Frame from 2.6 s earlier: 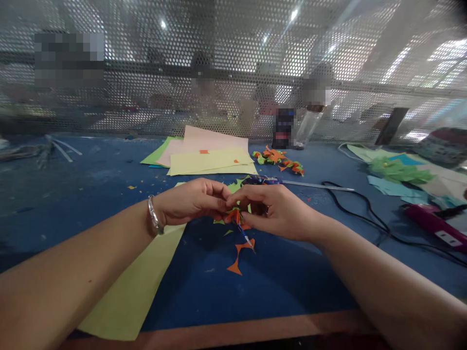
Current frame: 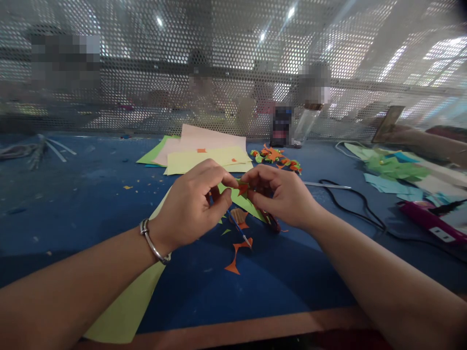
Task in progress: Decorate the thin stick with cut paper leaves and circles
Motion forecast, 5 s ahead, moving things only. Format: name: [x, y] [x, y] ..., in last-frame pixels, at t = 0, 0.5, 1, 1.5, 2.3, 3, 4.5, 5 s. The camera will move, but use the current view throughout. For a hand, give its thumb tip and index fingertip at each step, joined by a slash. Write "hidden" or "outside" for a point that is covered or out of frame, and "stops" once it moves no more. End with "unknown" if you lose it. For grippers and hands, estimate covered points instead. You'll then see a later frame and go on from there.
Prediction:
small orange and green paper ornament: [243, 189] [242, 189] [243, 191] [242, 190] [239, 189] [236, 191] [234, 194] [236, 196]
left hand: [227, 193]/[237, 191] [229, 192]/[238, 191] [238, 197]/[238, 192] [240, 194]/[239, 192] [234, 192]/[237, 191] [230, 192]/[234, 192] [233, 199]/[230, 197] [236, 200]/[233, 198]
right hand: [248, 195]/[244, 189] [249, 197]/[243, 191] [248, 197]/[242, 192] [248, 196]/[243, 191] [247, 198]/[239, 191] [241, 198]/[236, 193] [243, 203]/[233, 200] [244, 201]/[237, 202]

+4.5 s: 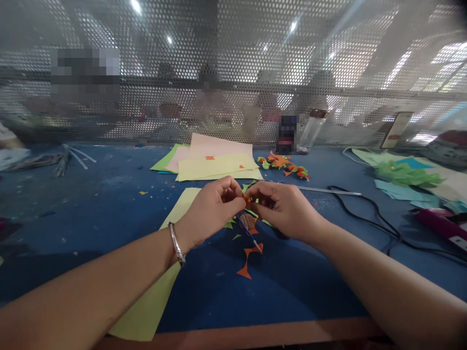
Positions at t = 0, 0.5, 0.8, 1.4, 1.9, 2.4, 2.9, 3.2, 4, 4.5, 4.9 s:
small orange and green paper ornament: [247, 198] [248, 200] [245, 202] [248, 200] [245, 200] [247, 201] [245, 204] [243, 203] [246, 203] [228, 183] [229, 185]
blue hot glue gun: hidden hidden hidden hidden hidden hidden [265, 185] [265, 185] [265, 185] [265, 185] [278, 191]
left hand: [245, 203]/[243, 201] [248, 204]/[246, 202] [242, 207]/[244, 206] [241, 208]/[245, 206] [240, 206]/[241, 207] [243, 210]/[244, 206] [241, 213]/[243, 212] [240, 210]/[240, 209] [242, 210]/[240, 209] [228, 185]/[224, 184] [228, 188]/[226, 187]
right hand: [255, 207]/[245, 204] [255, 205]/[249, 206] [255, 207]/[248, 208] [255, 206]/[251, 207] [253, 204]/[247, 207] [256, 206]/[249, 206] [254, 209]/[249, 213] [254, 207]/[248, 213] [255, 209]/[252, 211] [279, 192]/[291, 196] [280, 199]/[293, 204]

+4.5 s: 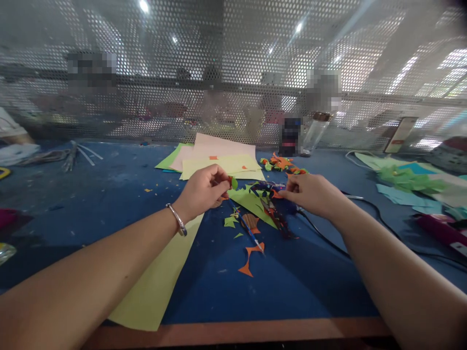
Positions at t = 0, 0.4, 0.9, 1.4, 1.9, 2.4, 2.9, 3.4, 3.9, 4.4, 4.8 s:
blue hot glue gun: [273, 190] [280, 191] [291, 159] [322, 127] [353, 124] [286, 168] [281, 172] stops
right hand: [281, 192]/[292, 197] [282, 200]/[294, 204] [295, 169]/[298, 169] [336, 134]/[320, 143] [341, 137]/[342, 140] [275, 184]/[283, 193] [272, 188]/[286, 199] [273, 188]/[287, 199] [273, 188]/[286, 201] [273, 188]/[284, 197] [271, 188]/[280, 196]

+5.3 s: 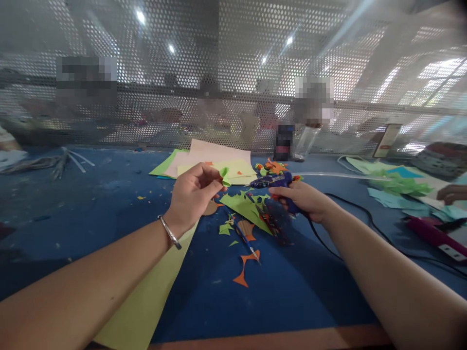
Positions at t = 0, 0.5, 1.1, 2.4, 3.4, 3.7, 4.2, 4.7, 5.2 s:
small orange and green paper ornament: [224, 176] [229, 180] [229, 180] [237, 190] [243, 194] stops
blue hot glue gun: [277, 184] [263, 194] [271, 197] stops
left hand: [225, 181]/[221, 179] [229, 185]/[225, 182] [230, 185]/[225, 182] [237, 192]/[233, 191] [238, 200]/[238, 199] stops
right hand: [267, 189]/[276, 200] [267, 192]/[275, 196] [236, 223]/[231, 221] [253, 198]/[251, 201] [253, 199]/[254, 203] [253, 199]/[252, 204] [249, 200]/[248, 202] [248, 199]/[247, 196] [248, 199]/[247, 198]

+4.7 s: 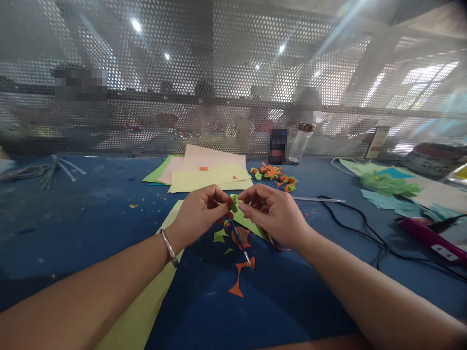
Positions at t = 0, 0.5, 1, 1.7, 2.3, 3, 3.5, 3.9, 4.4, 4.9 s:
small orange and green paper ornament: [233, 203] [234, 204] [233, 204] [234, 203] [234, 203] [235, 203] [232, 202] [231, 198] [256, 187] [278, 180]
left hand: [232, 205]/[227, 204] [233, 207]/[230, 206] [232, 206]/[229, 206] [231, 207]/[230, 207] [232, 207]/[230, 207] [232, 208]/[231, 207] [232, 206]/[228, 206] [230, 203]/[225, 203] [234, 204]/[224, 214] [227, 202]/[218, 211]
right hand: [241, 207]/[240, 204] [240, 207]/[240, 206] [240, 207]/[240, 204] [241, 207]/[240, 207] [242, 207]/[240, 208] [241, 207]/[239, 207] [240, 208]/[238, 204] [240, 208]/[241, 208] [262, 192]/[263, 196] [282, 184]/[282, 187]

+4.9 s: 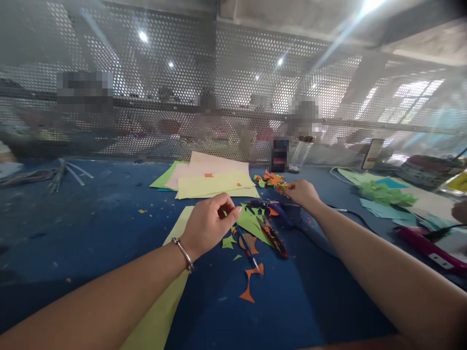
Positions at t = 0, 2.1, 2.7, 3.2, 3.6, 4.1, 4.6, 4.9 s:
small orange and green paper ornament: [284, 189] [302, 192] stops
green paper sheet with cutouts: [250, 221] hidden [240, 196] [239, 190] [249, 220] [251, 230] [244, 202] [245, 203]
right hand: [287, 192]/[286, 195] [277, 210]/[279, 209] [268, 227]/[270, 227] [267, 211]/[266, 209] [274, 202]/[268, 191] [271, 203]/[272, 212] [261, 212]/[267, 224] [261, 213]/[266, 223]

